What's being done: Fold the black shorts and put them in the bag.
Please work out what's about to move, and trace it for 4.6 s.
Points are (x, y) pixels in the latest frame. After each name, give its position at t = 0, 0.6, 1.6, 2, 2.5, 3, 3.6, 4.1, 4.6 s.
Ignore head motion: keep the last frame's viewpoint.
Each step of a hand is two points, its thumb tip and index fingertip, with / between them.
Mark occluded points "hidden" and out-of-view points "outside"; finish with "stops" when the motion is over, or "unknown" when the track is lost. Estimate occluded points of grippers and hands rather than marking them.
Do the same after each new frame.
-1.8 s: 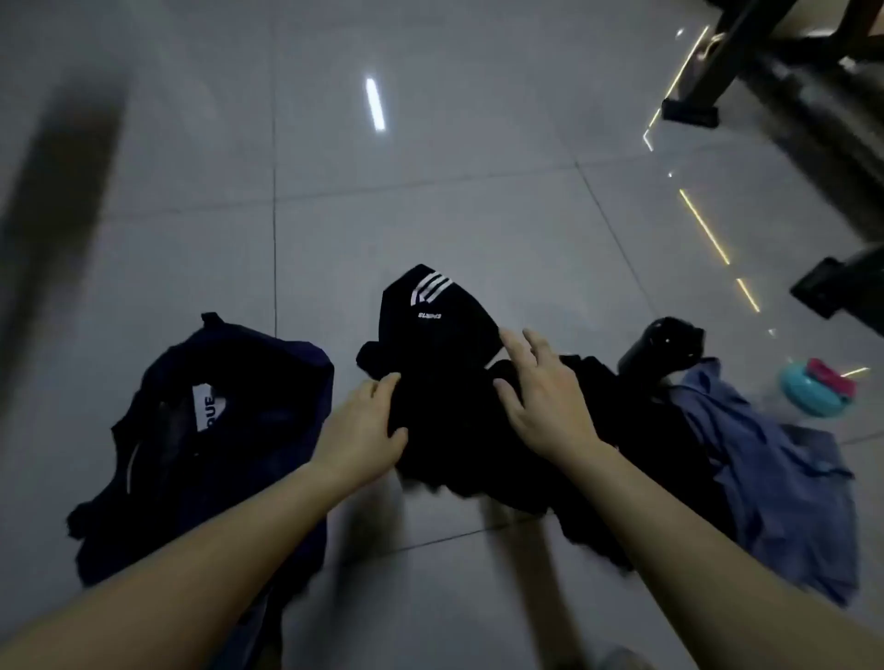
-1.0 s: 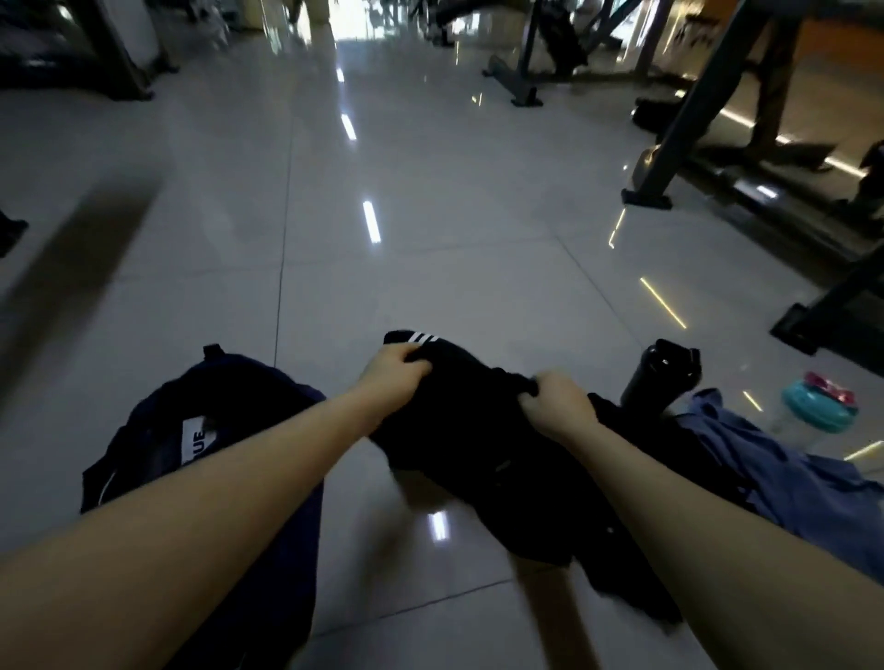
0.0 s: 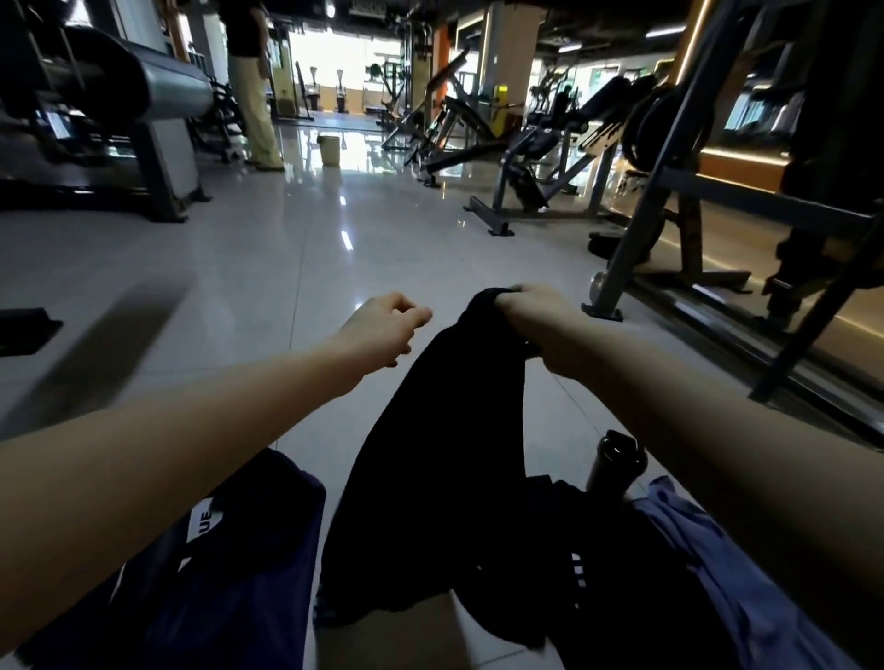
black shorts with white stripes: (435, 463) (465, 425) (413, 445) (444, 487) (410, 460) (408, 373) (417, 438) (426, 384) (447, 426)
left hand: (425, 310)/(422, 323) (411, 303)/(420, 308) (362, 353)/(356, 353) (418, 405)/(426, 398) (310, 334)/(319, 326) (300, 313)/(305, 304) (309, 309)/(315, 314) (319, 281)/(311, 301) (328, 315)/(340, 317)
right hand: (493, 310)/(485, 319) (543, 301)/(533, 301) (475, 299)/(471, 305) (419, 324)/(421, 327) (505, 343)/(490, 342) (523, 307)/(507, 309) (540, 318)/(521, 316) (548, 300)/(535, 298) (555, 291)/(535, 293)

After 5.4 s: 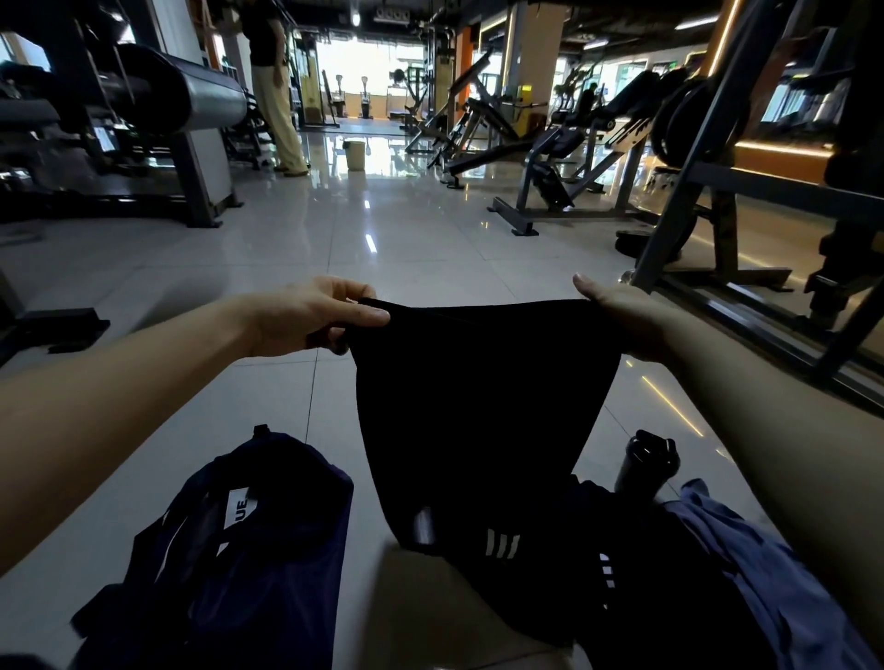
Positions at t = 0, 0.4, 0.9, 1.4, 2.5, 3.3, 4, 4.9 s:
black shorts with white stripes: (477, 414) (442, 416) (427, 426) (423, 365) outside outside outside outside
left hand: (389, 323)/(373, 324) (359, 301)/(352, 294) (341, 306)/(346, 301) (318, 310)/(331, 294) outside (368, 630)/(376, 625) (380, 606)/(368, 613) outside/(433, 628)
right hand: (573, 278)/(572, 313) (556, 342)/(533, 322) (529, 318)/(525, 323) (528, 305)/(522, 307) outside outside (544, 639)/(541, 650) outside/(471, 644)

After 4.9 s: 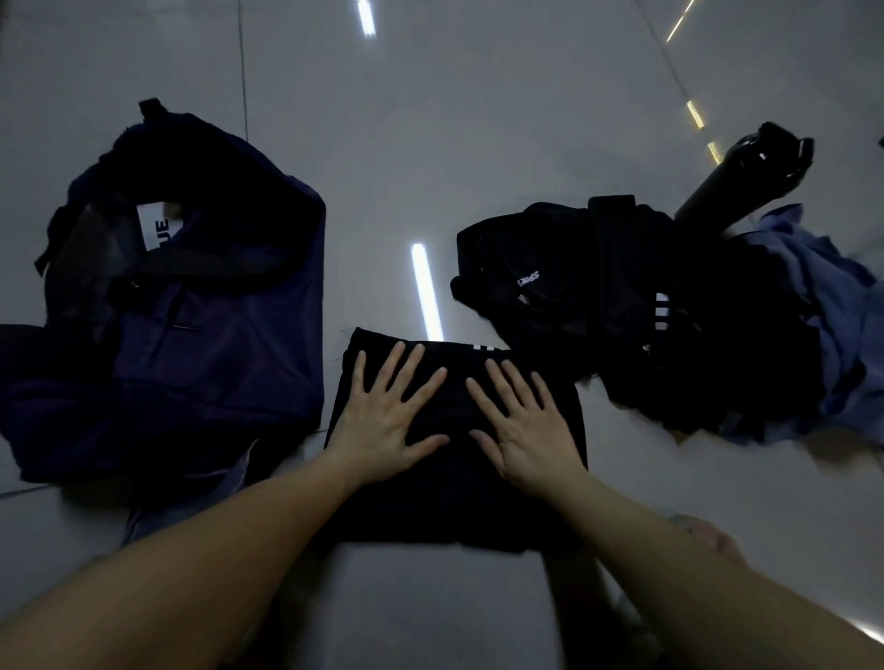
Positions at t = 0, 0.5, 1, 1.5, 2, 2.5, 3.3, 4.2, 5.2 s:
black shorts with white stripes: (453, 445) (453, 447) (454, 455) (455, 449) (477, 451) (521, 465) (535, 457) (525, 464) (492, 429)
left hand: (444, 432)/(437, 366) (438, 454)/(429, 388) (398, 467)/(367, 422) (398, 468)/(349, 458) (421, 421)/(420, 407) (553, 538)/(550, 464) (542, 516)/(528, 437) (469, 521)/(489, 486) (456, 401)/(436, 390)
right hand: (479, 428)/(480, 379) (469, 443)/(482, 386) (487, 469)/(498, 425) (463, 515)/(461, 447) (471, 483)/(457, 446) (524, 417)/(528, 405) (608, 413)/(613, 371) (517, 459)/(528, 421) (524, 406)/(522, 436)

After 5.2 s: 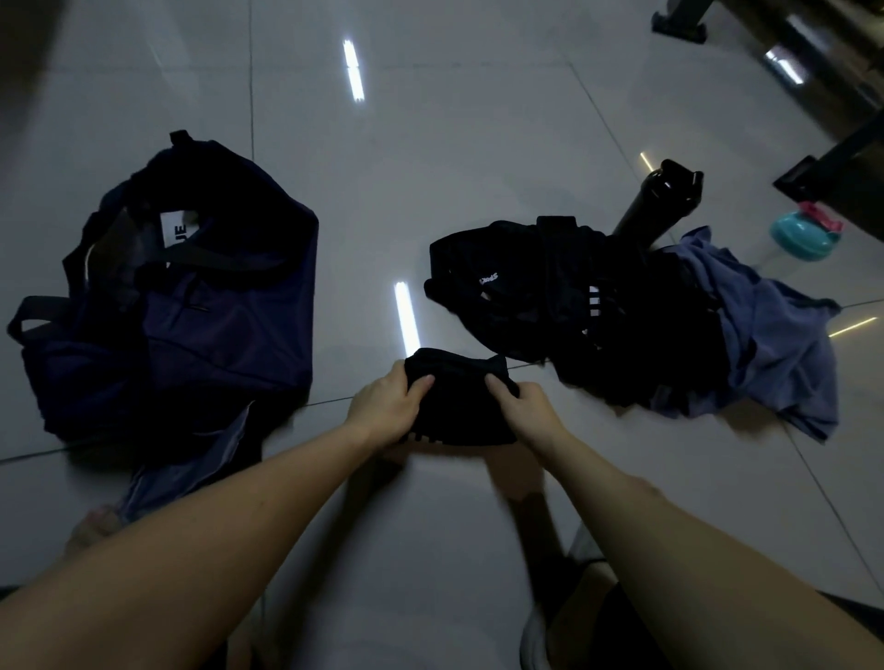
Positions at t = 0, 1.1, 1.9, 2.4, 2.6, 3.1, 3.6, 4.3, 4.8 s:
black shorts with white stripes: (459, 398) (456, 401) (425, 403) (389, 323) (348, 304) (301, 253) (259, 237) (319, 275) (350, 263)
navy blue duffel bag: (177, 311) (177, 311) (177, 311) (177, 311) (177, 311) (177, 311) (177, 311) (193, 324) (262, 351)
left hand: (428, 372)/(411, 370) (456, 399)/(449, 347) (432, 378)/(413, 381) (385, 301)/(388, 297) (344, 264)/(365, 283) (275, 211)/(307, 220) (252, 258)/(263, 237) (238, 343)/(234, 330) (375, 401)/(367, 391)
right hand: (485, 375)/(484, 405) (459, 393)/(467, 355) (438, 385)/(452, 400) (398, 291)/(398, 303) (348, 272)/(333, 284) (298, 227)/(299, 221) (249, 210)/(245, 227) (304, 252)/(311, 244) (340, 246)/(345, 234)

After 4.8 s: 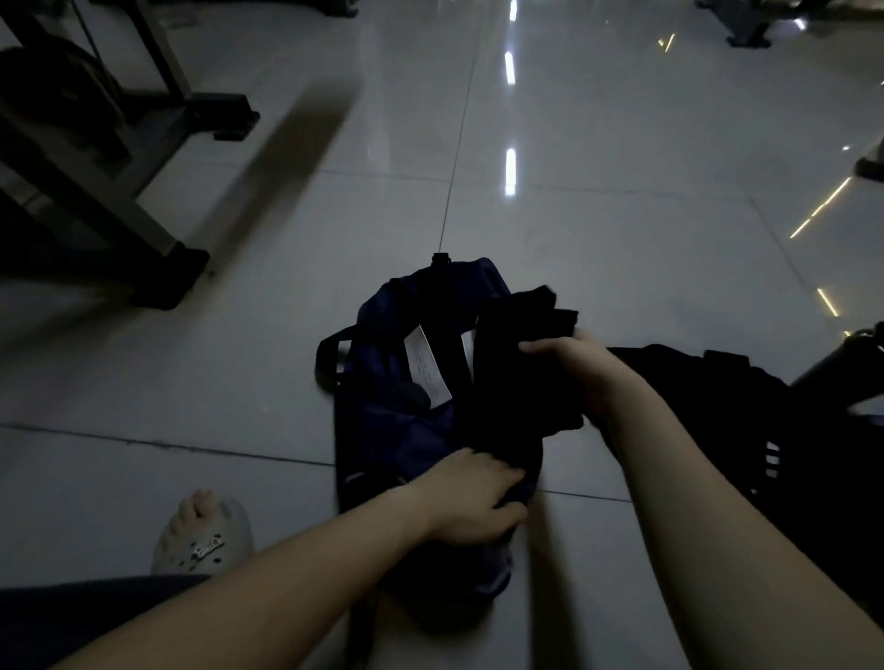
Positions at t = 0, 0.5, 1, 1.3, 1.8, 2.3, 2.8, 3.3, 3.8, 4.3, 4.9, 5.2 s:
black shorts with white stripes: (525, 366) (529, 404) (480, 399) (434, 388) (373, 395) (364, 417) (355, 430) (355, 439) (381, 449) (381, 449) (357, 435) (346, 438)
navy blue duffel bag: (425, 421) (431, 419) (414, 427) (418, 423) (408, 421) (404, 430) (403, 434) (403, 432) (409, 429) (410, 437) stops
left hand: (522, 502)/(509, 486) (444, 474)/(471, 432) (362, 436)/(327, 431) (340, 417)/(325, 421) (341, 422)/(339, 378) (331, 436)/(326, 386) (333, 444)/(328, 393) (316, 434)/(304, 409) (348, 494)/(385, 398) (360, 485)/(373, 426) (354, 449)/(334, 380) (353, 453)/(312, 382)
right hand: (521, 351)/(524, 339) (520, 402)/(532, 382) (480, 393)/(490, 385) (431, 371)/(444, 368) (371, 392)/(377, 384) (375, 430)/(388, 377) (349, 412)/(356, 372) (369, 428)/(349, 403) (394, 439)/(415, 439) (413, 454)/(425, 445) (374, 438)/(376, 405) (366, 448)/(360, 412)

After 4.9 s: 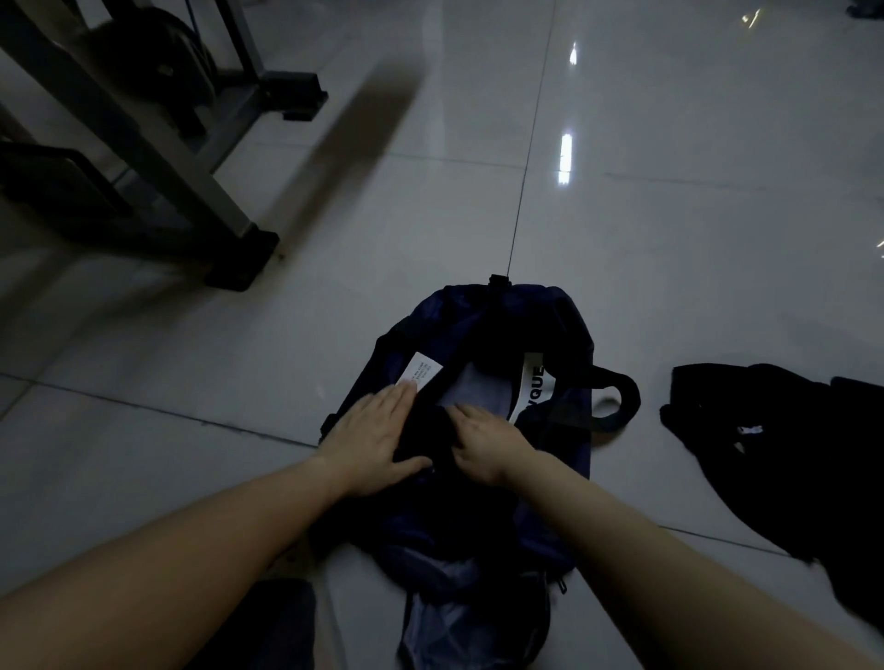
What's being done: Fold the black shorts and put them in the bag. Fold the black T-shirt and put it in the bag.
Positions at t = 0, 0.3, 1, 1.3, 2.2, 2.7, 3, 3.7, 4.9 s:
black shorts with white stripes: (431, 439) (416, 440) (453, 451) hidden hidden hidden hidden hidden hidden
navy blue duffel bag: (477, 442) (475, 444) (466, 441) (459, 425) (464, 381) stops
black garment with small white logo: (751, 435) (751, 435) (751, 435) (751, 435) (775, 433) (855, 454) outside stops
left hand: (435, 458)/(410, 379) (428, 458)/(386, 378) (439, 420)/(403, 365) (556, 401)/(554, 355) (715, 476)/(725, 454) (704, 367)/(699, 375) (784, 496)/(769, 451) outside outside
right hand: (450, 444)/(450, 408) (438, 453)/(430, 412) (529, 451)/(534, 446) (604, 415)/(600, 409) (782, 520)/(771, 513) outside outside unknown

